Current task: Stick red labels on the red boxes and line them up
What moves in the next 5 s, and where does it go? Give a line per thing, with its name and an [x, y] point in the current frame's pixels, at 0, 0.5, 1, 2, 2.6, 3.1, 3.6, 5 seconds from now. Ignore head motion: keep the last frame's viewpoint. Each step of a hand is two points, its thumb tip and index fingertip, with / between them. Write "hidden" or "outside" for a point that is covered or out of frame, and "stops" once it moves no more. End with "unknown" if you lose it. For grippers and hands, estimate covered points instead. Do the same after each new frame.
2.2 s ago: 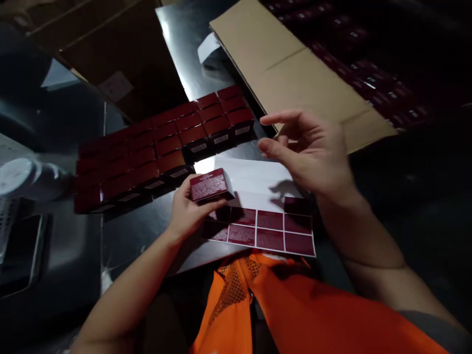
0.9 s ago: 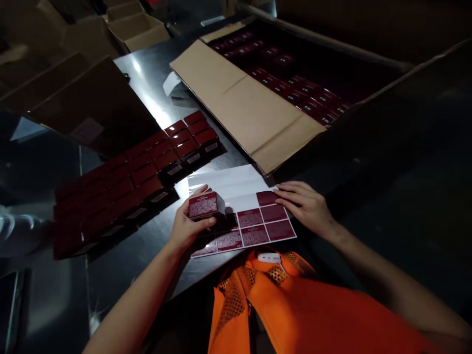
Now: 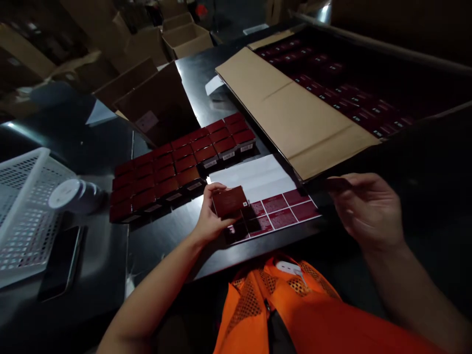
small red box: [229, 203] [244, 212] [256, 222] [254, 222] [242, 217] [225, 165] [207, 168] [207, 168]
white sheet of red labels: [262, 197] [262, 197] [262, 197] [262, 197] [262, 197] [264, 213] [258, 215] [275, 206]
red label: [338, 183] [296, 195] [253, 206] [249, 207] [242, 216] hidden hidden hidden
left hand: [242, 217]/[222, 191] [249, 223]/[229, 201] [254, 234]/[238, 211] [253, 230]/[239, 210] [251, 233]/[233, 207] [266, 243]/[257, 220] [264, 244]/[255, 221] [249, 244]/[247, 206]
right hand: [337, 190]/[347, 183] [307, 196]/[313, 199] [263, 213]/[268, 213] [257, 213]/[261, 213] [267, 218]/[279, 172] [231, 172]/[216, 152] [210, 172]/[206, 164] [254, 225]/[250, 214]

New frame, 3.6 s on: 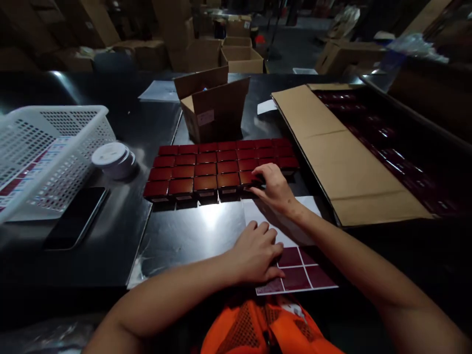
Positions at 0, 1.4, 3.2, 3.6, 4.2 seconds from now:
white sheet of red labels: [288, 244] [303, 240] stops
red label: hidden [273, 246] hidden outside [303, 147]
left hand: [289, 277]/[281, 248] [269, 270]/[275, 230] unknown
right hand: [251, 184]/[253, 176] [278, 252]/[279, 239] unknown

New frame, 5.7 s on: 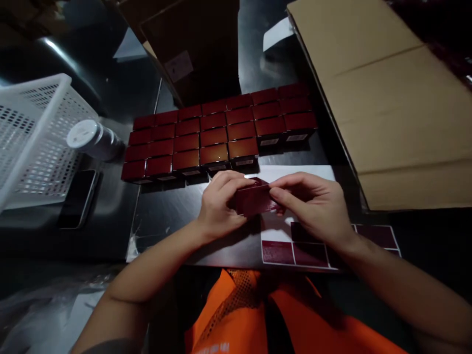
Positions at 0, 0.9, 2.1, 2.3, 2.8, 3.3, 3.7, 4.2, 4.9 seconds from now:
small red box: [252, 199] [253, 201] [250, 207] [258, 219] [275, 223] [275, 216] [276, 211] [293, 228] [278, 222]
red label: [254, 200] [255, 202] [249, 209] [254, 218] [267, 213] [269, 206] hidden hidden hidden
red label: [305, 232] [305, 232] [305, 232] [305, 232] [305, 232] [307, 243] [426, 230] [454, 201] [369, 197]
left hand: [259, 202]/[256, 183] [261, 203]/[258, 186] [260, 215]/[253, 194] [271, 243]/[267, 206] [276, 242]/[283, 206] [282, 235]/[285, 199] [279, 234]/[272, 194] [279, 256]/[277, 189] [275, 227]/[276, 205]
right hand: [268, 190]/[272, 188] [266, 191]/[268, 191] [286, 183]/[283, 161] unknown

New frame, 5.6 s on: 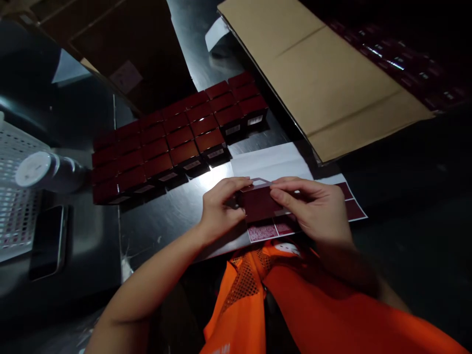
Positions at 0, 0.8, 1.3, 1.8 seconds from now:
small red box: [260, 204] [259, 204] [258, 194] [236, 132]
red label: [260, 183] [262, 184] [258, 196] hidden
left hand: [252, 200]/[253, 184] [256, 202]/[254, 185] [266, 214]/[254, 171] [271, 231]/[260, 189]
right hand: [270, 190]/[272, 188] [267, 189]/[271, 181] [278, 198]/[268, 163] [238, 141]/[231, 121]

